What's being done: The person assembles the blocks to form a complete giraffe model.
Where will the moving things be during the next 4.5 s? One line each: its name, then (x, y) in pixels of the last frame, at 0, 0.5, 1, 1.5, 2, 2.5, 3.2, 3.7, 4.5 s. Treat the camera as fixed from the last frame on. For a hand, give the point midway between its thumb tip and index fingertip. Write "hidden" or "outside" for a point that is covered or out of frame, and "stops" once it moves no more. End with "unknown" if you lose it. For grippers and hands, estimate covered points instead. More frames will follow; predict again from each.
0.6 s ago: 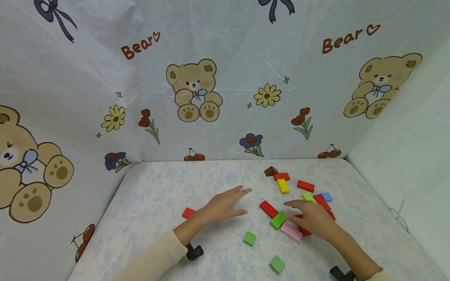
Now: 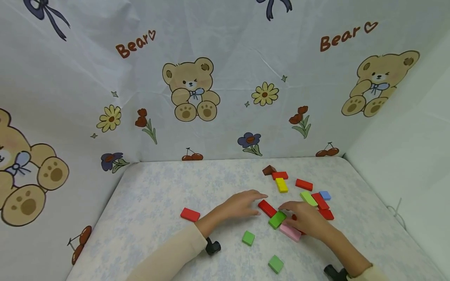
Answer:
red rectangular block: (267, 208) (266, 209) (257, 210) (243, 214) (232, 223) (220, 224) (214, 220) stops
green rectangular block: (278, 219) (277, 220) (277, 221) (277, 221) (273, 221) (262, 216) (239, 219) (232, 220) (232, 220)
left hand: (267, 207) (267, 210) (258, 211) (244, 216) (233, 226) (221, 226) (214, 222) stops
right hand: (285, 218) (283, 221) (284, 224) (282, 222) (276, 225) (266, 221) (242, 224) (236, 224) (234, 225)

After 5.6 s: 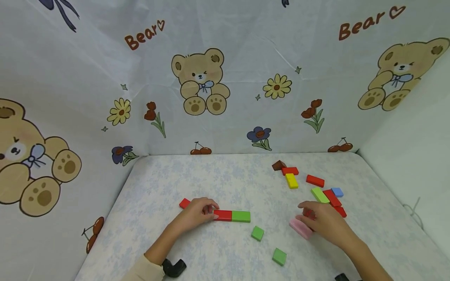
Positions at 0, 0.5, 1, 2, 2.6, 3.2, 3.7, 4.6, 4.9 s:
red rectangular block: (309, 215) (309, 215) (311, 221) (306, 217) (275, 220) (242, 229) (228, 232) (222, 230) (221, 227)
right hand: (301, 216) (319, 228) (315, 231) (314, 223) (284, 226) (249, 233) (235, 236) (229, 237) (229, 234)

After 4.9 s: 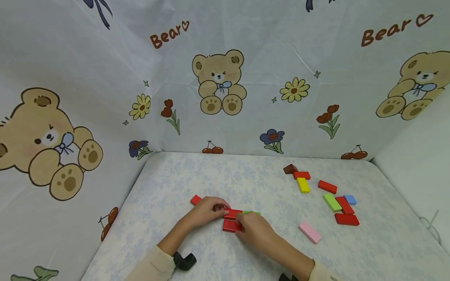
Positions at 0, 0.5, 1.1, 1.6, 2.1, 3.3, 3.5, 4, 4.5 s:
pink rectangular block: (309, 232) (309, 232) (309, 232) (309, 232) (309, 232) (276, 222) (266, 224) (253, 228) (252, 227)
right hand: (240, 233) (240, 229) (252, 226) (290, 223) (319, 239) (285, 229) (274, 230) (261, 234) (260, 233)

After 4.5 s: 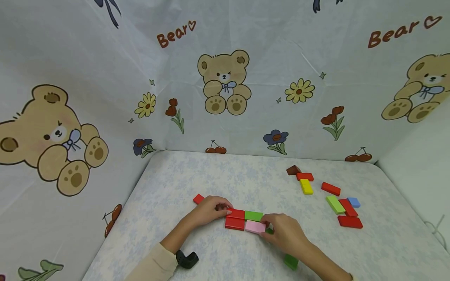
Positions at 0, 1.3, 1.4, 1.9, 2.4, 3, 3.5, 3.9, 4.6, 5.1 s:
red rectangular block: (350, 222) (350, 222) (350, 222) (350, 222) (350, 222) (348, 222) (345, 225) (338, 225) (329, 220) (311, 211)
right hand: (263, 233) (270, 227) (276, 224) (316, 206) (346, 206) (352, 217) (349, 225) (341, 223) (335, 224) (317, 216)

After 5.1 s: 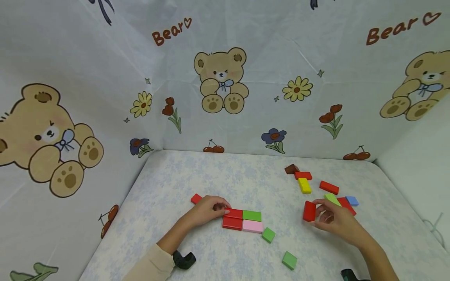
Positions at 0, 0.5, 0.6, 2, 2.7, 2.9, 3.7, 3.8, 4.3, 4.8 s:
red rectangular block: (309, 211) (289, 217) (284, 221) (238, 244) (235, 246) (232, 244) (225, 238) stops
right hand: (315, 215) (293, 221) (289, 224) (243, 249) (238, 253) (235, 253) (229, 247) (229, 247) (232, 239) (271, 209)

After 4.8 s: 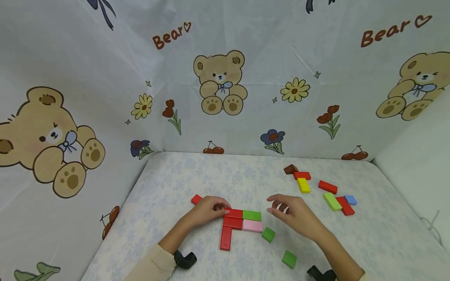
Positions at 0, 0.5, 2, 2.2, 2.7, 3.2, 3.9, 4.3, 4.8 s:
light green rectangular block: (333, 202) (333, 202) (321, 205) (320, 205) (309, 200) (289, 203) (270, 217) (263, 230) (255, 245)
right hand: (270, 208) (311, 191) (323, 205) (323, 209) (312, 204) (292, 207) (272, 223) (264, 235) (258, 250)

